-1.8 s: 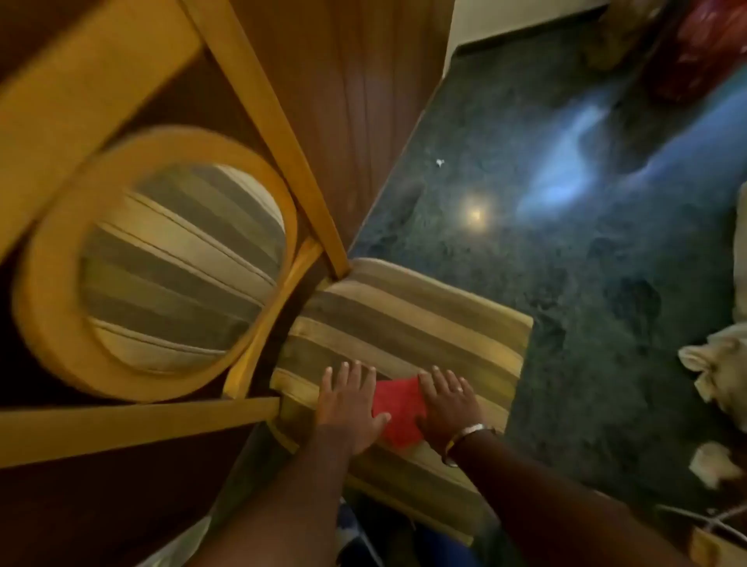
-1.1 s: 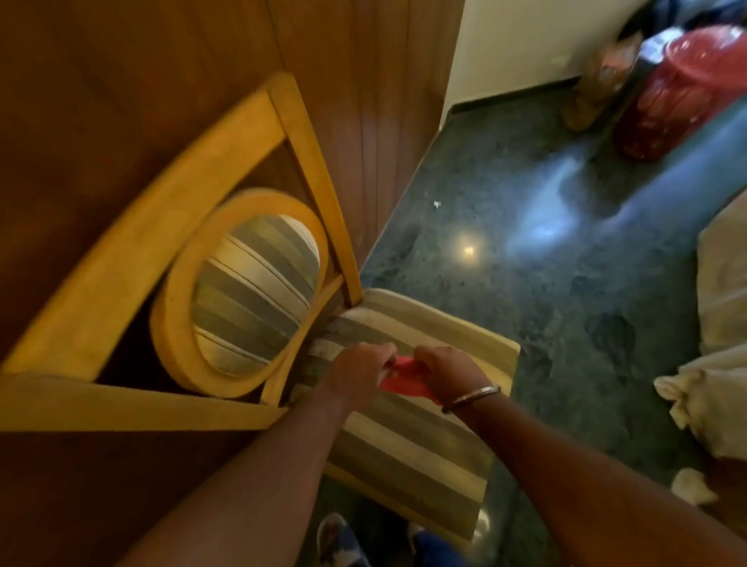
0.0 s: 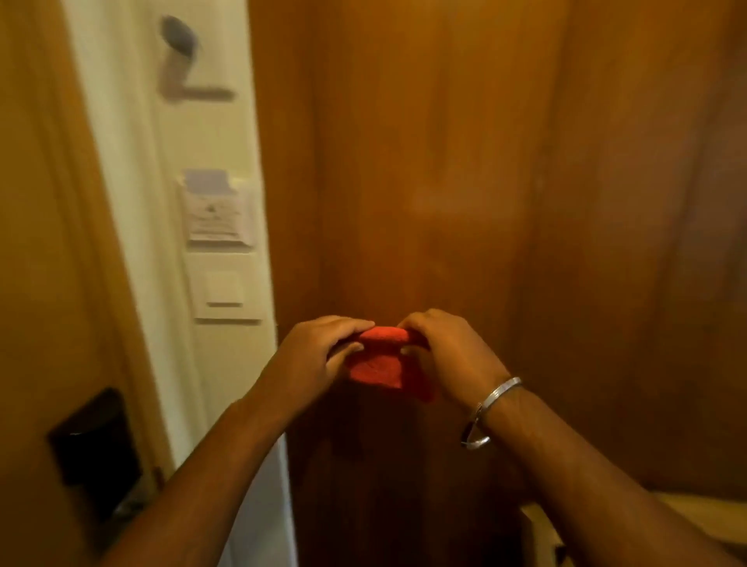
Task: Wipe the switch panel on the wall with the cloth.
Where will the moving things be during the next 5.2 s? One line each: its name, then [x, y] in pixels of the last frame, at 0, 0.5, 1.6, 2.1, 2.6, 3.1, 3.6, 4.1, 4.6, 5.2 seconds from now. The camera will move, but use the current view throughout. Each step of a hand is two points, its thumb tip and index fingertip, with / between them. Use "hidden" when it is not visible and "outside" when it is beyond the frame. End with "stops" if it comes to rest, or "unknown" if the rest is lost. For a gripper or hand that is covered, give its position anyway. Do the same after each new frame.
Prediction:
red cloth: [388, 360] [207, 265] [207, 237] [190, 242] [179, 229] [214, 259] [220, 226] [243, 230] [241, 229] [239, 241]
left hand: [363, 345]/[374, 324] [194, 239]/[190, 216] [225, 280]/[175, 236] [221, 274]/[173, 234] [213, 269]/[175, 233] [223, 275]/[175, 235] [219, 273]/[174, 233] stops
right hand: [403, 343]/[394, 335] [239, 248]/[225, 223] [225, 247]/[201, 202] [221, 267]/[185, 219] [209, 240]/[184, 206] [250, 280]/[195, 240] [250, 252]/[218, 197] [269, 249]/[238, 195] [266, 245]/[229, 198] [265, 261]/[237, 211]

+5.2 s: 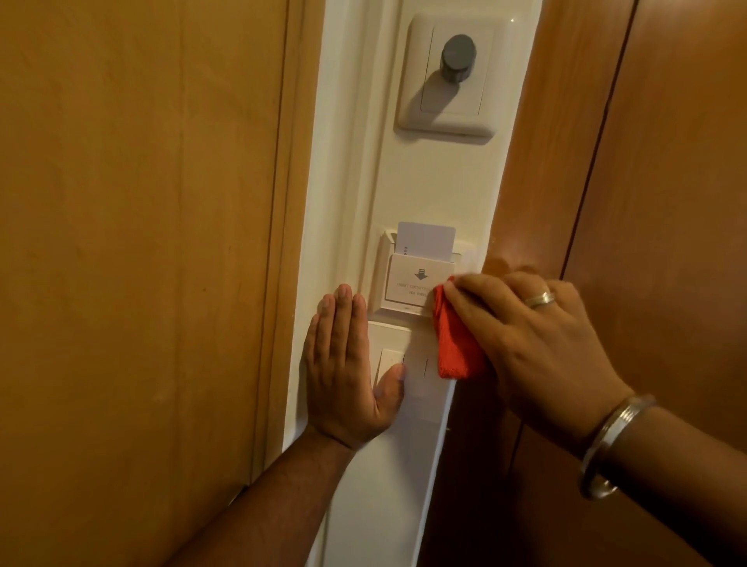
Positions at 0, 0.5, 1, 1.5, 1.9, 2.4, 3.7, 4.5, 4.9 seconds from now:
red cloth: [462, 329] [442, 351] [445, 355] [407, 349] [407, 349] [405, 352] [389, 294] [425, 328] [462, 342]
left hand: [398, 352]/[358, 292] [399, 351]/[358, 293] [412, 362]/[357, 295] [411, 358]/[359, 298] [410, 356]/[358, 297] [408, 356]/[356, 299] [407, 356]/[355, 297] [412, 363]/[356, 298] [405, 362]/[355, 296]
right hand: [480, 356]/[457, 285] [463, 372]/[442, 305] [471, 376]/[436, 314] [436, 380]/[401, 316] [432, 381]/[401, 325] [423, 369]/[393, 320] [424, 317]/[376, 255] [467, 365]/[406, 300] [498, 363]/[439, 295]

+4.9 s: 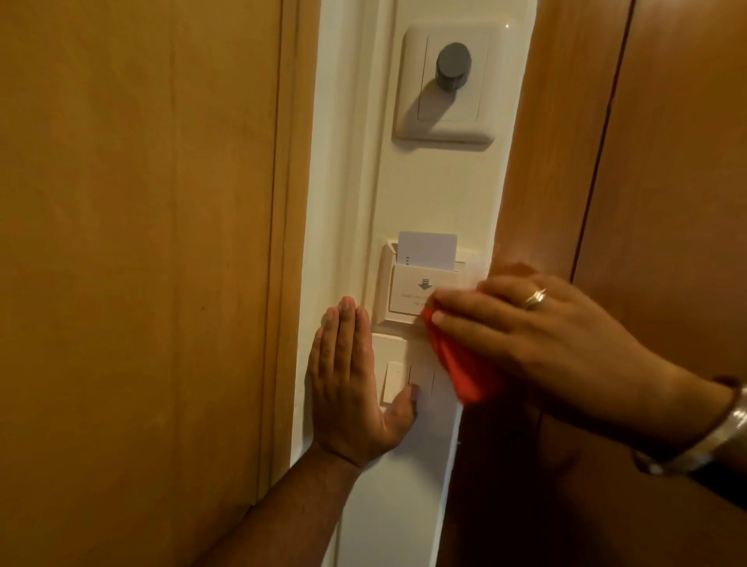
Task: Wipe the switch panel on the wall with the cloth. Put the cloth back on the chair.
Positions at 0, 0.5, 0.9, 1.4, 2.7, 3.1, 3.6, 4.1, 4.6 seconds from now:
red cloth: [469, 352] [429, 345] [379, 317] [451, 335] [459, 376] [688, 474] outside hidden hidden
left hand: [412, 374]/[359, 307] [417, 371]/[361, 309] [415, 370]/[364, 315] [417, 373]/[359, 306] [417, 375]/[360, 308] [698, 427]/[648, 351] outside unknown
right hand: [508, 373]/[444, 304] [453, 371]/[406, 306] [391, 320]/[365, 274] [478, 364]/[427, 290] [478, 420]/[436, 341] [696, 462]/[734, 422] unknown

